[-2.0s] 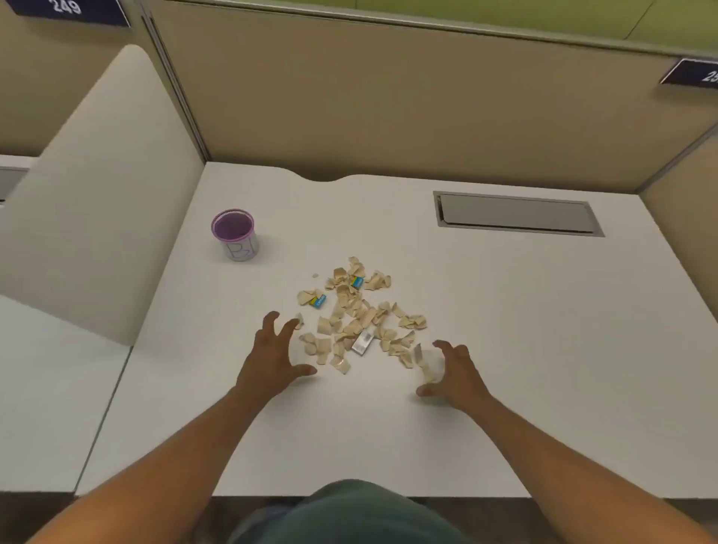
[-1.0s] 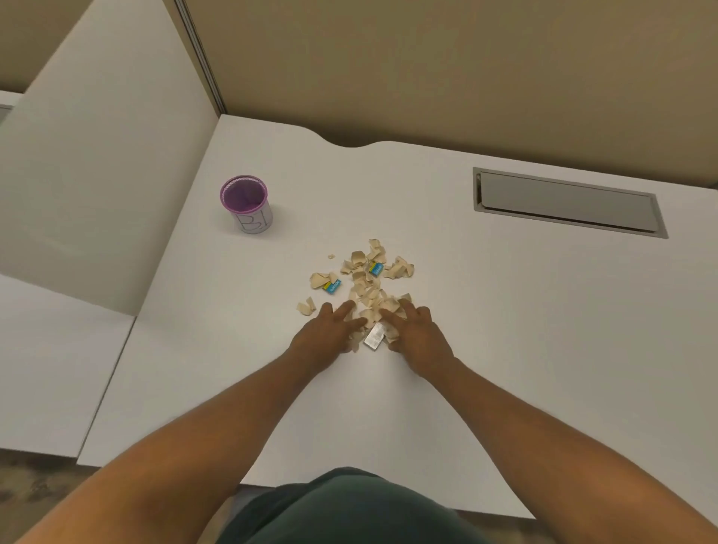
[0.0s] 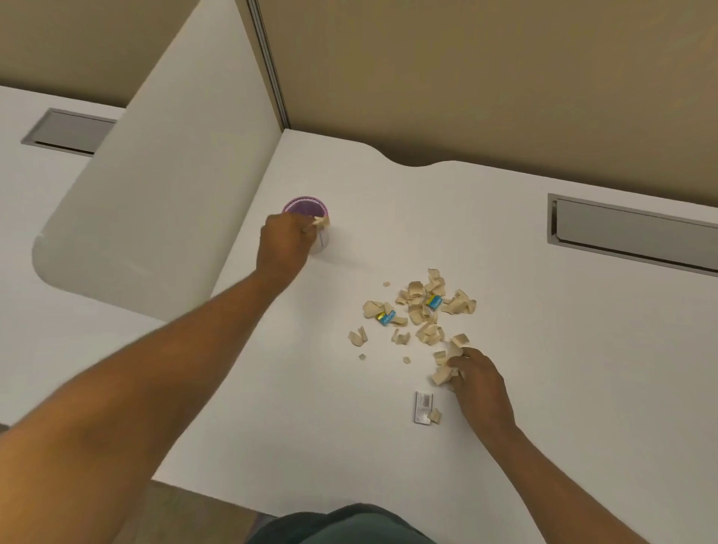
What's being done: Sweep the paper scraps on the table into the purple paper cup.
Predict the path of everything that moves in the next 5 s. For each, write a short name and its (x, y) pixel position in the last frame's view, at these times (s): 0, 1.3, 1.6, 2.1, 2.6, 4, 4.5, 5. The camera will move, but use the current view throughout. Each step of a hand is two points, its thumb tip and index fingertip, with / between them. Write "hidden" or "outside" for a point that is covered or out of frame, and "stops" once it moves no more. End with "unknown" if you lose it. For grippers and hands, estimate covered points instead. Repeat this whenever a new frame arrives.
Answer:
beige paper scraps: (424, 316) (422, 310) (331, 223) (299, 221) (311, 219) (407, 320) (401, 323) (401, 323)
left hand: (314, 226)/(313, 238) (357, 347)/(335, 295) (358, 369)/(332, 291) stops
right hand: (460, 385)/(450, 370) (417, 320)/(413, 309) (332, 235)/(330, 226) (309, 230)/(306, 220) (308, 216)/(297, 206) (405, 322)/(406, 313) (333, 225)/(325, 214) (305, 222)/(303, 215)

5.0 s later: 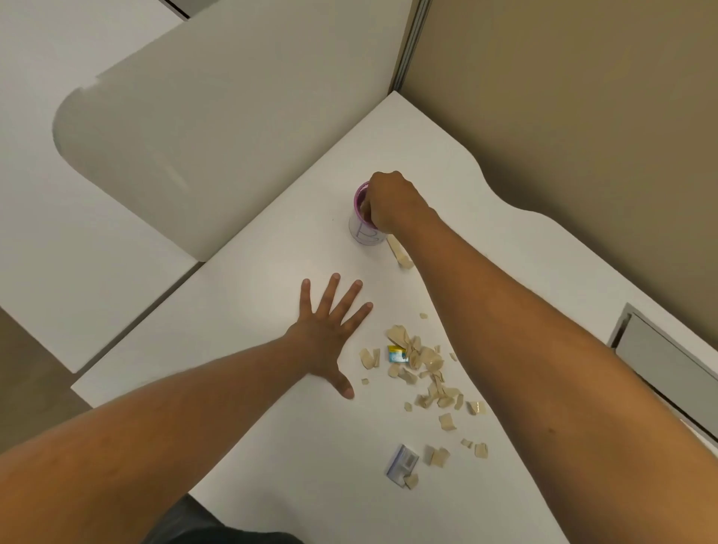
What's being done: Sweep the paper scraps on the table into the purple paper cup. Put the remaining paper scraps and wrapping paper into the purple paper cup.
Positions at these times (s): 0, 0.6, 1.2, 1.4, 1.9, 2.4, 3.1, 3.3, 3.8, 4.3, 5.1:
beige paper scraps: (426, 376) (426, 376) (417, 358) (432, 369) (423, 362) (440, 379) (429, 370) (422, 299) (370, 201) (376, 207) (431, 389)
right hand: (376, 210)/(377, 201) (428, 203)/(413, 200) (424, 349)/(422, 321) (459, 374)/(453, 345) (401, 365)/(426, 334) (416, 397)/(427, 372) (433, 375)/(424, 365) (419, 298)/(414, 287) (384, 217)/(385, 214) (382, 216)/(371, 200) (454, 431)/(489, 404)

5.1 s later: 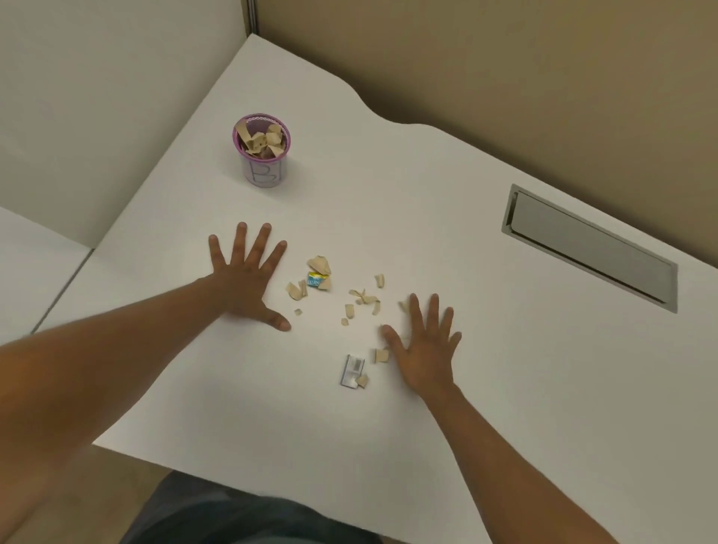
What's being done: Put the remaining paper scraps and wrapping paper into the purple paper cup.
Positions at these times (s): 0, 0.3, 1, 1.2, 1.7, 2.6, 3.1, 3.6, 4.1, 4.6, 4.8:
silver-white wrapper: (352, 371) (352, 371) (351, 353) (348, 345) (340, 345) (340, 345) (340, 345) (340, 345) (337, 348) (330, 350) (329, 352)
blue and yellow wrapper: (315, 279) (315, 279) (315, 279) (315, 279) (315, 279) (303, 282) (292, 286) (281, 291) stops
beige paper scraps: (361, 301) (357, 295) (362, 308) (362, 308) (361, 311) (339, 284) (334, 305) (341, 304) (341, 304) (343, 301) (338, 292)
left hand: (296, 321)/(279, 239) (295, 324)/(280, 237) (294, 324)/(280, 235) (295, 325)/(279, 237) (298, 329)/(288, 289) (292, 307)/(291, 284) (317, 311)/(328, 265) (326, 340)/(327, 314) (338, 357)/(335, 327) (331, 358)/(331, 333) (317, 324)/(325, 278)
right hand: (388, 327)/(414, 297) (348, 309)/(370, 279) (354, 374)/(359, 345) (355, 367)/(359, 347) (361, 352)/(378, 316) (338, 316)/(339, 294) (347, 304)/(334, 286) (335, 344)/(355, 330) (354, 332)/(354, 329) (339, 326)/(365, 291) (333, 318)/(356, 277)

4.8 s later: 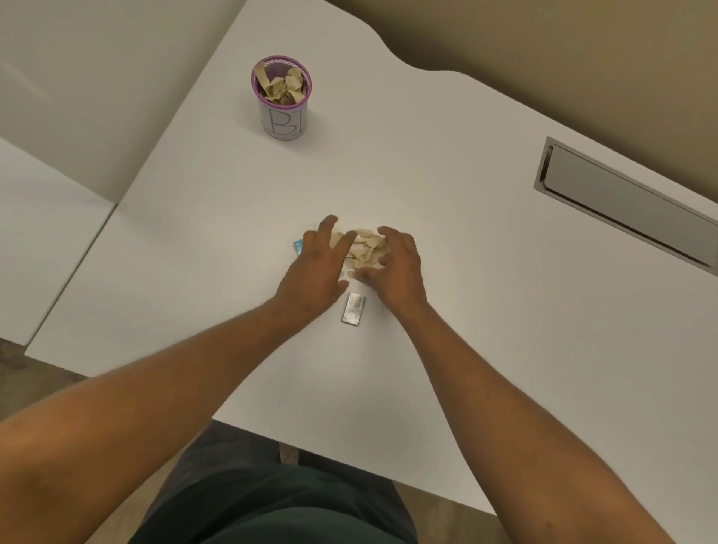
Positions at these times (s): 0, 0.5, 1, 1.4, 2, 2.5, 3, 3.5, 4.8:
beige paper scraps: (362, 249) (359, 257) (353, 242) (291, 81) (295, 95) (280, 89) stops
left hand: (341, 281)/(349, 233) (350, 254)/(349, 254) (343, 247)/(342, 255) (290, 86)/(278, 82) (283, 91)/(275, 82) (292, 73)/(285, 68) (279, 213)/(280, 175) stops
right hand: (358, 275)/(380, 233) (365, 263)/(362, 265) (372, 260)/(372, 260) (370, 268)/(370, 266) (367, 274)/(369, 270) (369, 261)/(371, 257) (298, 106)/(301, 98) (284, 96)/(282, 100) (347, 272)/(340, 273)

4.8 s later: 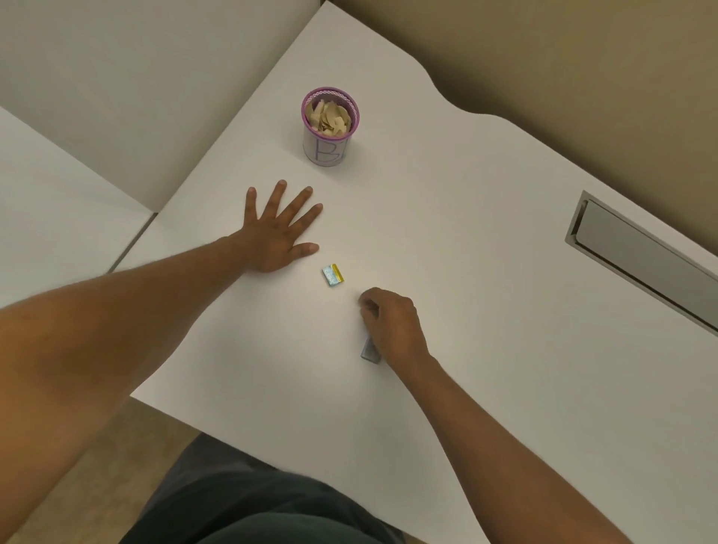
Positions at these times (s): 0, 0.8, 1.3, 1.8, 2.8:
silver-white wrapper: (370, 350) (370, 350) (370, 350) (376, 311) (354, 107)
blue and yellow wrapper: (332, 275) (332, 275) (332, 275) (335, 281) (328, 121)
left hand: (316, 243)/(316, 203) (315, 243)/(316, 203) (318, 242)/(317, 205) (341, 288)/(346, 265) (325, 152)/(323, 123)
right hand: (372, 308)/(365, 308) (337, 112)/(328, 106) (352, 342)/(376, 318) (371, 320)/(375, 296) (352, 114)/(356, 103)

